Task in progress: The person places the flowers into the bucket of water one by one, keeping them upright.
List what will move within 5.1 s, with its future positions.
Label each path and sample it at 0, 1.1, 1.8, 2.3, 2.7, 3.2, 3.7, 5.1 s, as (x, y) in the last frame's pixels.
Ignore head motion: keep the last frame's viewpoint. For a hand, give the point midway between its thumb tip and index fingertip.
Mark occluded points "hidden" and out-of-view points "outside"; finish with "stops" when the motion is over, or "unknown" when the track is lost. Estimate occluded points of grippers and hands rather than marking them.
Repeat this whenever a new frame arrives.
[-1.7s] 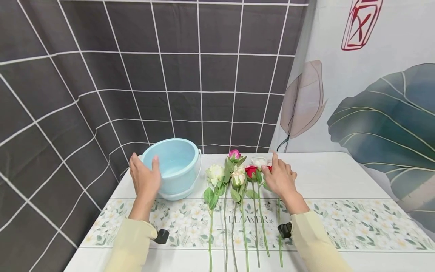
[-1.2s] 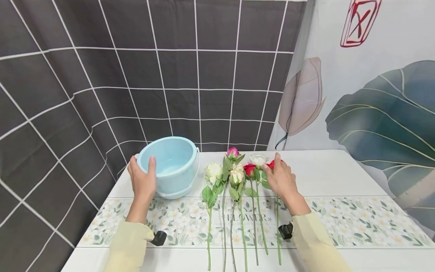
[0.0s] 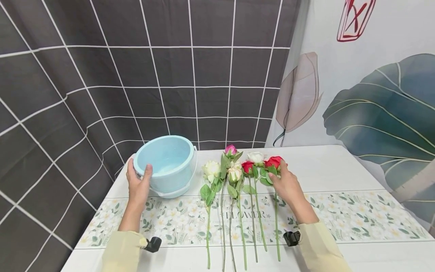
large red rose: (273, 162) (273, 162) (273, 162) (273, 162) (276, 162) (277, 160) (277, 158) (274, 141)
right hand: (280, 166) (282, 182) (281, 192) (278, 198) (281, 198) (281, 196) (276, 193) (269, 175)

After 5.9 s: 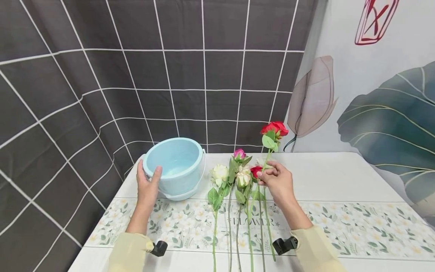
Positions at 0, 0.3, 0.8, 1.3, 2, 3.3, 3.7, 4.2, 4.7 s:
large red rose: (275, 130) (272, 125) (265, 112) (258, 104) (254, 93) (239, 83) (226, 87) (213, 92) (196, 94)
right hand: (266, 167) (260, 161) (250, 151) (242, 144) (232, 132) (213, 126) (206, 132) (198, 139) (190, 144)

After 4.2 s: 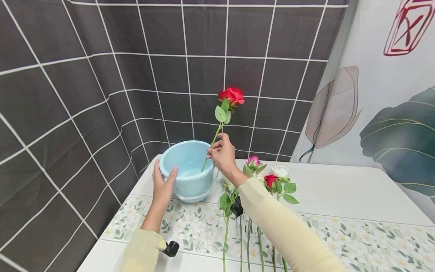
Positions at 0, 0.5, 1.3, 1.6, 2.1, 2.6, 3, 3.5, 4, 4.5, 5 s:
large red rose: (232, 97) (215, 98) (218, 121) stops
right hand: (214, 142) (206, 148) (204, 149) (213, 147) (233, 155) (249, 162) (262, 172) (272, 177) (276, 186) (280, 197) (283, 208)

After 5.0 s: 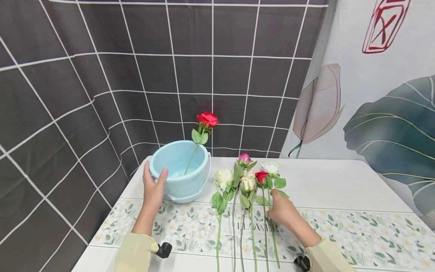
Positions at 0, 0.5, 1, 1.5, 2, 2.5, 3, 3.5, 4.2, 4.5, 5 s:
pure white rose: (271, 168) (271, 168) (271, 168) (272, 167) (273, 166) (275, 163) (281, 157) (285, 149) (286, 138) (282, 131) (278, 117)
right hand: (274, 204) (275, 208) (277, 210) (279, 210) (275, 210) (274, 207) (276, 202) (275, 195) (265, 183) (260, 178) (253, 164)

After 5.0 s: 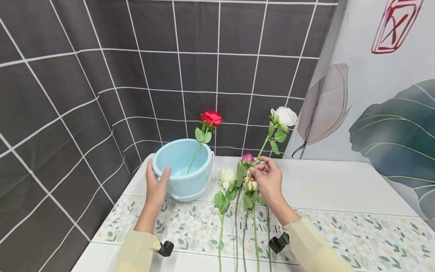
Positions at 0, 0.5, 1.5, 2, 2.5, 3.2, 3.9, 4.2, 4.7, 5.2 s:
pure white rose: (284, 117) (280, 109) (273, 92) (272, 85) (270, 82) (262, 82) (247, 89) (242, 90) (235, 91) (227, 91)
right hand: (257, 164) (249, 155) (237, 138) (232, 130) (227, 126) (222, 129) (215, 135) (213, 137) (210, 140) (206, 142)

